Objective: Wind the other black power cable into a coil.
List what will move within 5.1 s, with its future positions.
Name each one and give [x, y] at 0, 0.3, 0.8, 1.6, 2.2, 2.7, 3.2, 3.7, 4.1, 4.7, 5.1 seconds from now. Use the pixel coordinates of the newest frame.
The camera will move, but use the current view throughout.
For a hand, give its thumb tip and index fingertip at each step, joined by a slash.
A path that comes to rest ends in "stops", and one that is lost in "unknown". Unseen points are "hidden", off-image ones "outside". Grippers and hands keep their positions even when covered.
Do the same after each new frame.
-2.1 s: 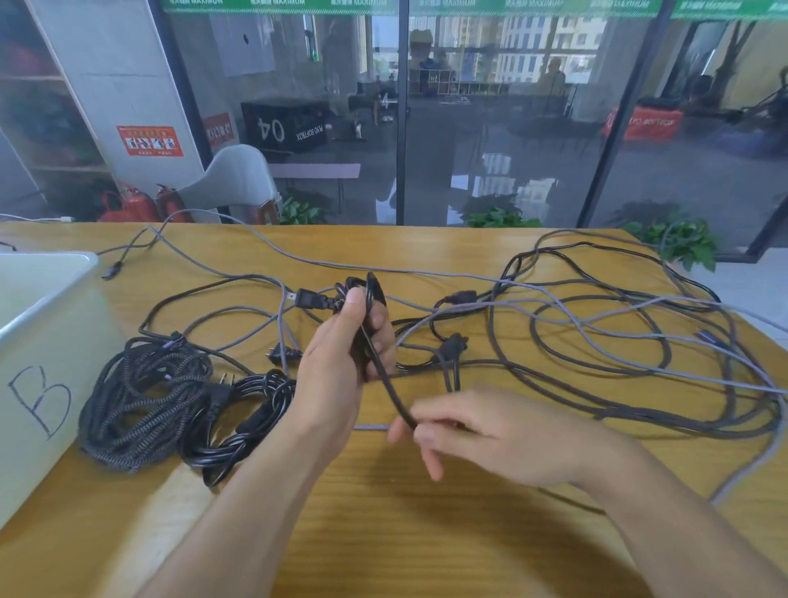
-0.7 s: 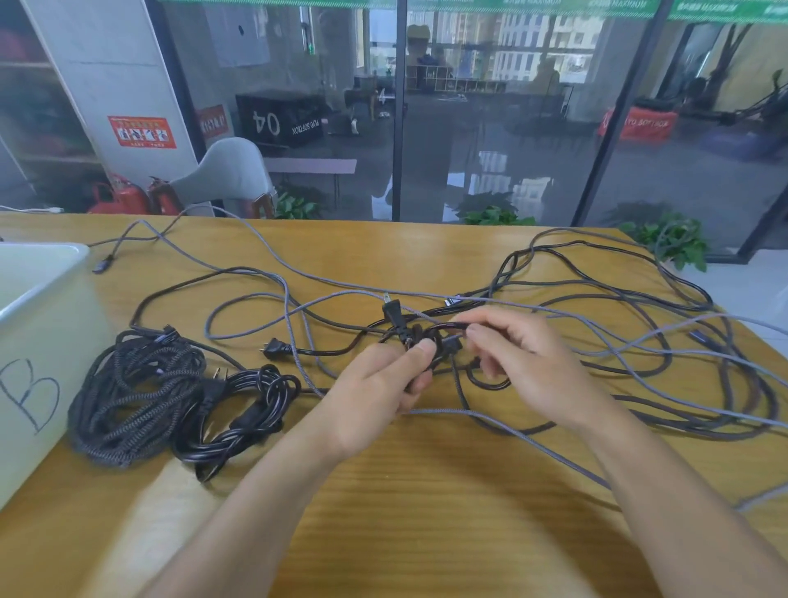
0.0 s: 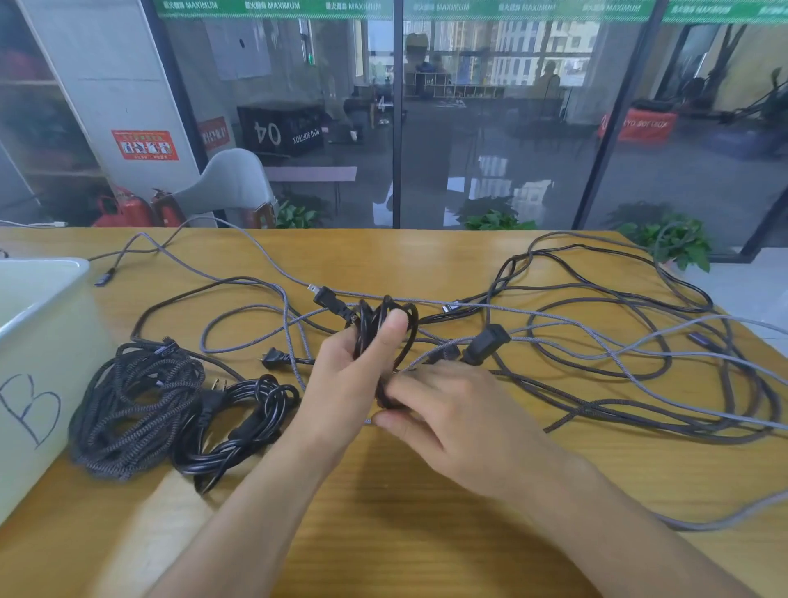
black two-prong power cable: [388, 339] [365, 323] [361, 332] [443, 372] [456, 390] [458, 384] [454, 382] [434, 381] [408, 380] [426, 374] [429, 387]
left hand: [400, 308]/[376, 370] [364, 301]/[379, 346] [350, 298]/[366, 347] [424, 333]/[396, 384] [458, 355]/[449, 407] [425, 332]/[443, 409] [414, 328]/[449, 364] [422, 332]/[435, 337] [367, 308]/[430, 339] [359, 324]/[384, 329] [396, 326]/[433, 324]
right hand: [380, 406]/[391, 400] [415, 353]/[418, 356] [441, 378]/[413, 349] [455, 314]/[423, 321] [460, 324]/[454, 369] [475, 344]/[484, 373] [475, 325]/[476, 364] [447, 323]/[437, 344] [422, 350]/[411, 333] [453, 334]/[450, 339] [441, 343]/[436, 344]

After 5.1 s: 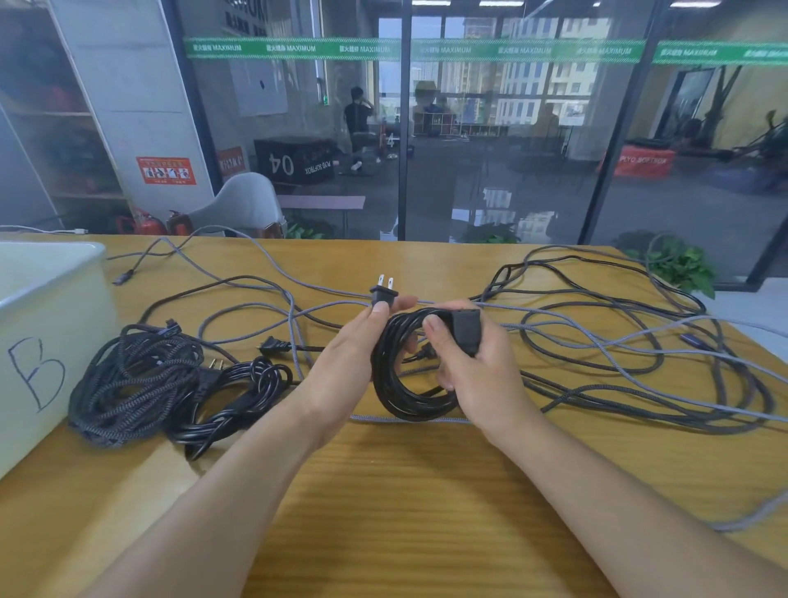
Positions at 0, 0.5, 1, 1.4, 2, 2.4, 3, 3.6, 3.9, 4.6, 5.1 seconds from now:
black two-prong power cable: [416, 360] [383, 336] [388, 331] [385, 328] [445, 335] [447, 340] [418, 341] [392, 331] [376, 325] [403, 330] [398, 336]
left hand: [386, 301]/[421, 303] [371, 287]/[382, 285] [363, 278]/[380, 284] [365, 275]/[382, 282] [389, 308]/[421, 320] [400, 323]/[399, 326] [412, 304]/[409, 326] [379, 290]/[364, 323] [350, 278]/[340, 315] [386, 286]/[380, 312] [381, 286]/[382, 310]
right hand: [428, 316]/[423, 317] [402, 332]/[416, 314] [427, 326]/[425, 327] [442, 307]/[404, 314] [485, 274]/[490, 299] [485, 277]/[485, 297] [454, 290]/[448, 302] [446, 297]/[441, 291] [485, 281]/[464, 279] [453, 318]/[447, 295] [438, 339]/[398, 330]

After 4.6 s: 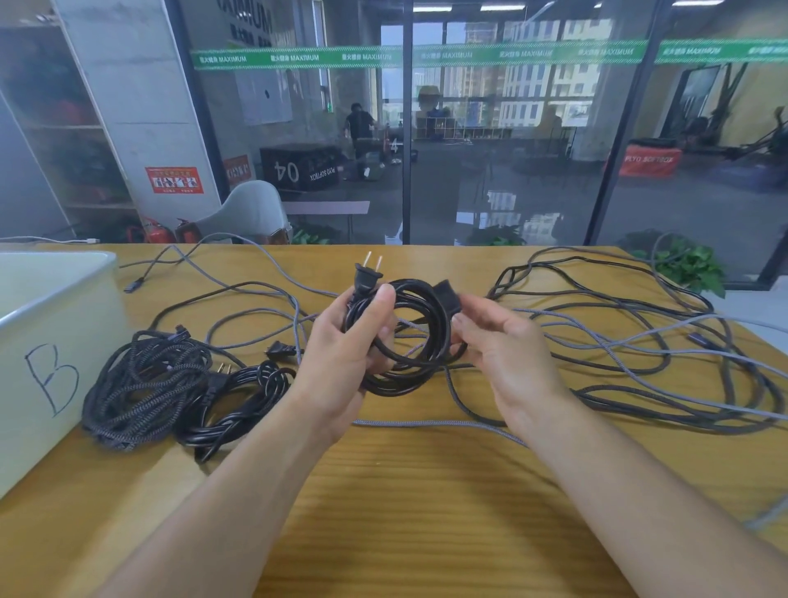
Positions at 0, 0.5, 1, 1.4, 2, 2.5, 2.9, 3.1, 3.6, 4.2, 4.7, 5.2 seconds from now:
black two-prong power cable: [406, 333] [402, 339] [401, 336] [422, 328] [431, 351] [465, 340] [465, 341] [459, 347] [435, 362] [428, 363] [437, 356] [454, 343]
left hand: [388, 290]/[383, 315] [384, 289]/[385, 313] [401, 304]/[392, 303] [415, 313]/[391, 293] [426, 369]/[429, 334] [412, 315]/[429, 312] [411, 306]/[452, 334] [451, 344]/[438, 300] [451, 358]/[433, 310] [381, 294]/[363, 283] [394, 322]/[382, 311] [374, 286]/[390, 307]
right hand: [456, 321]/[450, 298] [442, 342]/[401, 333] [419, 321]/[428, 294] [484, 279]/[479, 273] [495, 278]/[472, 291] [521, 264]/[506, 284] [528, 265]/[510, 284] [509, 270]/[494, 293] [464, 290]/[463, 311] [462, 302]/[458, 321] [482, 290]/[470, 302] [509, 276]/[498, 297]

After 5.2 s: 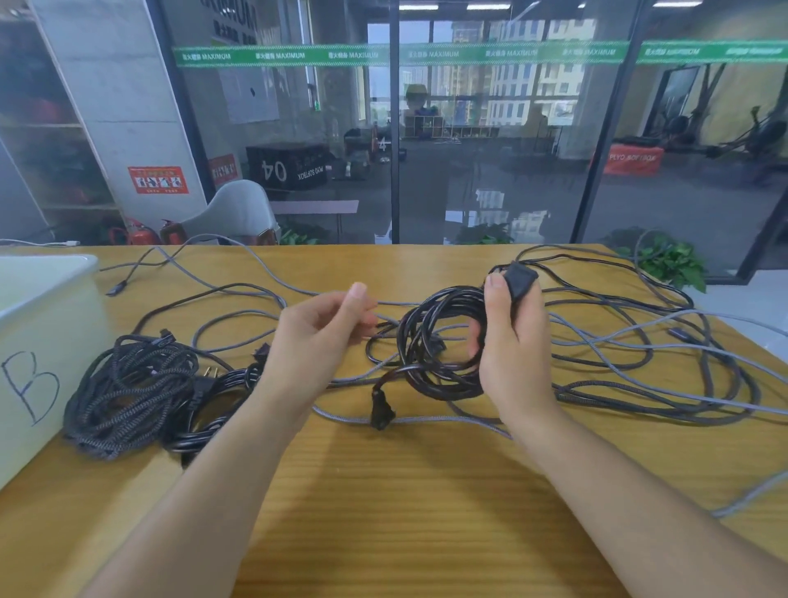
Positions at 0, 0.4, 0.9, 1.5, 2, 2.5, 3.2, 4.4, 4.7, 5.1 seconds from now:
black two-prong power cable: [441, 343] [447, 336] [445, 328] [444, 335] [445, 336] [436, 347] [423, 366] [406, 355] [403, 355] [416, 356]
left hand: [361, 287]/[377, 308] [405, 352]/[401, 341] [382, 330]/[382, 329] [420, 331]/[423, 325] [427, 340]/[423, 327] [425, 358]/[423, 336] [410, 357]/[427, 331] [387, 293]/[412, 339] [382, 286]/[386, 336] [399, 287]/[412, 311]
right hand: [494, 276]/[483, 296] [495, 270]/[488, 293] [499, 268]/[490, 286] [496, 272]/[482, 291] [493, 273]/[475, 282] [481, 275]/[461, 288] [444, 297]/[436, 316] [436, 304]/[421, 301] [427, 307]/[411, 315] [478, 285]/[408, 303]

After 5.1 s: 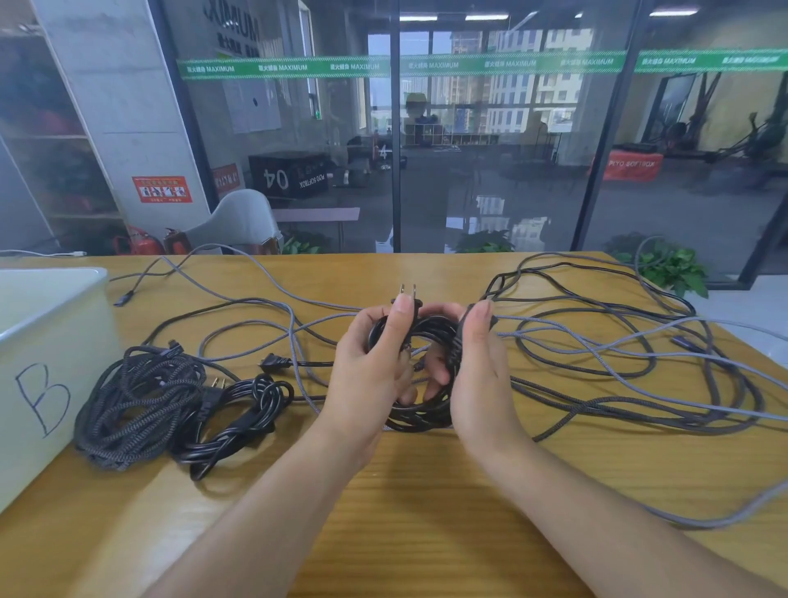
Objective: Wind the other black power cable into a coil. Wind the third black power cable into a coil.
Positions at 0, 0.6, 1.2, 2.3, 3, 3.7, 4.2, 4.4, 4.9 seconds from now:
black two-prong power cable: [422, 367] [418, 370] [411, 390] [345, 477] [356, 474] [273, 518] [132, 515] [139, 495] [71, 530]
left hand: [405, 300]/[418, 322] [409, 302]/[412, 338] [400, 315]/[402, 351] [343, 399]/[340, 443] [346, 531]/[305, 438] outside/[188, 504] outside [39, 565]/[2, 513] [150, 484]/[111, 438]
right hand: [484, 298]/[414, 315] [441, 299]/[423, 344] [459, 306]/[406, 379] [364, 396]/[373, 401] [361, 512]/[370, 423] [232, 595]/[265, 475] outside/[80, 512] [87, 584]/[91, 485] [193, 522]/[188, 445]

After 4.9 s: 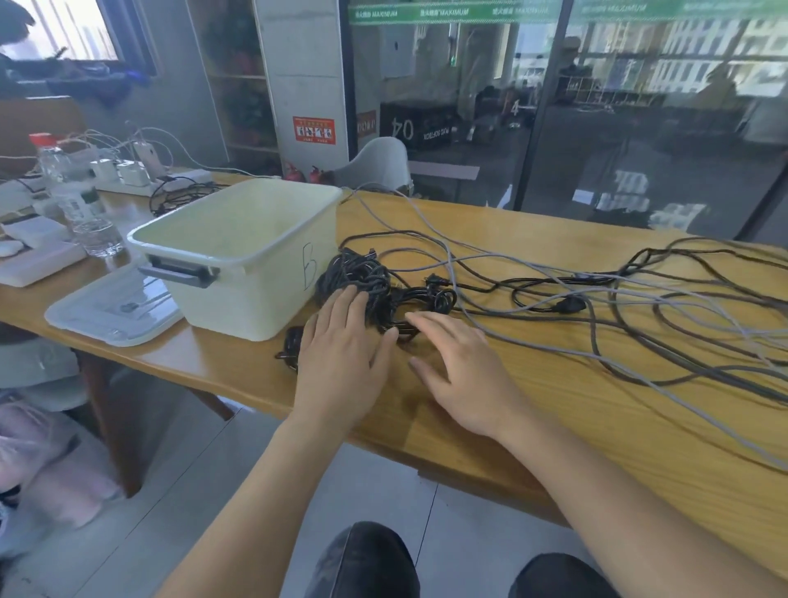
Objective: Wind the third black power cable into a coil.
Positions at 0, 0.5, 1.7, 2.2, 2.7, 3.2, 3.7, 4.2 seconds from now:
long black power cable: [574, 296] [574, 296] [560, 325] [583, 317] [538, 280] [530, 303] [538, 323] [590, 280]
left hand: [389, 325]/[361, 296] [536, 306]/[513, 279] [563, 327]/[529, 297] [534, 299]/[525, 287] [557, 270]/[556, 292] [540, 243]/[577, 272] [545, 232]/[565, 263] [562, 246]/[589, 291]
right hand: [410, 355]/[406, 311] [571, 292]/[563, 269] [588, 322]/[579, 312] [627, 287]/[603, 286] [606, 274]/[587, 267] [564, 304]/[552, 313] [563, 314]/[555, 317] [625, 263]/[643, 281]

